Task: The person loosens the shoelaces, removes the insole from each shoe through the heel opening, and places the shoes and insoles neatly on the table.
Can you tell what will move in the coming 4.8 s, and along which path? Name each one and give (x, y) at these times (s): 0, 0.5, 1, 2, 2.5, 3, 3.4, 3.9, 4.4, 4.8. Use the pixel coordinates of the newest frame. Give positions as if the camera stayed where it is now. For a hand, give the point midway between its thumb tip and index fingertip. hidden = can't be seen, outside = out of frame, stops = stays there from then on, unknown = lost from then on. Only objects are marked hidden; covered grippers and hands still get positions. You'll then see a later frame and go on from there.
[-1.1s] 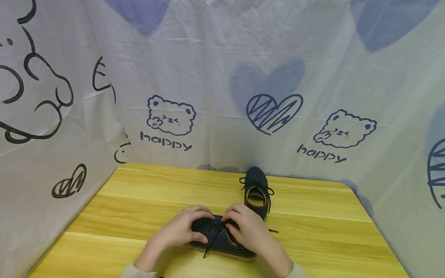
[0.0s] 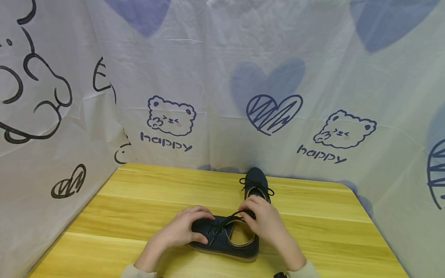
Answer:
black shoelace: (222, 223) (223, 223) (221, 225) (224, 224) (244, 207) (264, 227) (265, 227) (224, 223) stops
right hand: (237, 209) (236, 213) (225, 220) (233, 212) (248, 203) (265, 211) (267, 209) (247, 206) (236, 216) (237, 216)

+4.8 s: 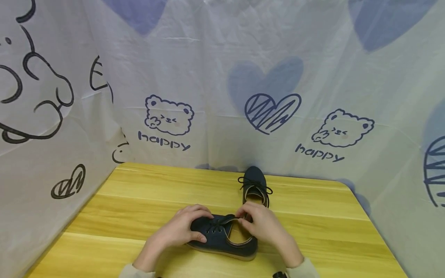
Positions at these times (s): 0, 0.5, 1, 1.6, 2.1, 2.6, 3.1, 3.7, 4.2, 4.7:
left hand: (210, 224) (213, 231) (216, 230) (212, 219) (208, 219) (199, 216) (203, 219) (203, 208) (205, 210) (206, 212)
right hand: (235, 215) (238, 218) (236, 224) (223, 225) (228, 223) (240, 223) (236, 221) (228, 223) (215, 247) (216, 249)

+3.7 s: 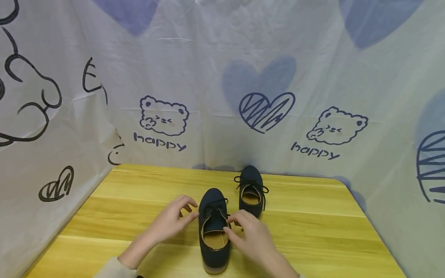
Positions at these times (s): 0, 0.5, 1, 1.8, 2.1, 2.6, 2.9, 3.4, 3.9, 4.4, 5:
left hand: (199, 207) (201, 209) (202, 212) (193, 228) (193, 227) (199, 223) stops
right hand: (224, 223) (210, 247) (212, 248) (242, 243) (252, 230) (252, 221) (243, 214) (234, 219) (235, 222) stops

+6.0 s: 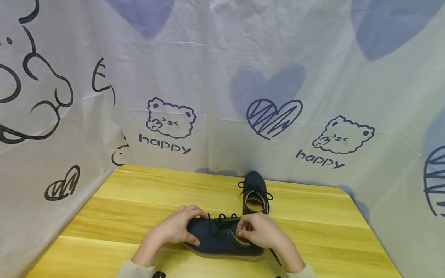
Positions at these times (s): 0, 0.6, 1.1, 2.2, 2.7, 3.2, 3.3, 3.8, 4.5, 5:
right hand: (236, 228) (234, 225) (234, 222) (248, 215) (246, 213) (244, 231) (244, 232) (246, 235) (249, 235) (255, 233)

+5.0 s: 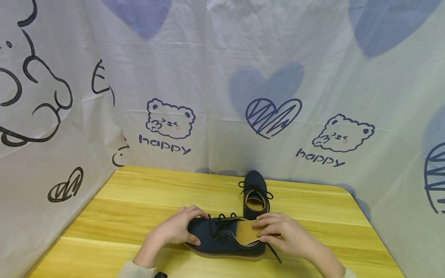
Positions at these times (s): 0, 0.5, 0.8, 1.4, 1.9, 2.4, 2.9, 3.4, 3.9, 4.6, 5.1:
tan insole: (247, 232) (251, 232) (254, 231) (259, 230) (265, 230) (272, 230) (281, 228) (296, 198) (323, 183) (318, 196) (309, 203)
right hand: (254, 232) (261, 232) (264, 231) (272, 230) (281, 229) (290, 231) (301, 232) (313, 215) (330, 202) (320, 203) (308, 208)

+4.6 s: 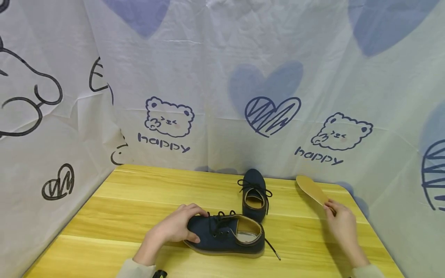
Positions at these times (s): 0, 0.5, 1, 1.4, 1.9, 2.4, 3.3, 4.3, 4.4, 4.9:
navy blue lace-up shoe: (224, 235) (224, 235) (224, 235) (224, 235) (224, 235) (225, 235) (225, 237) (214, 236) (213, 235) (205, 233)
tan insole: (316, 195) (307, 201) (307, 204) stops
right hand: (318, 201) (307, 206) (303, 207) (298, 195) (262, 206) (245, 223) (244, 227) (230, 238) (227, 239) (215, 238)

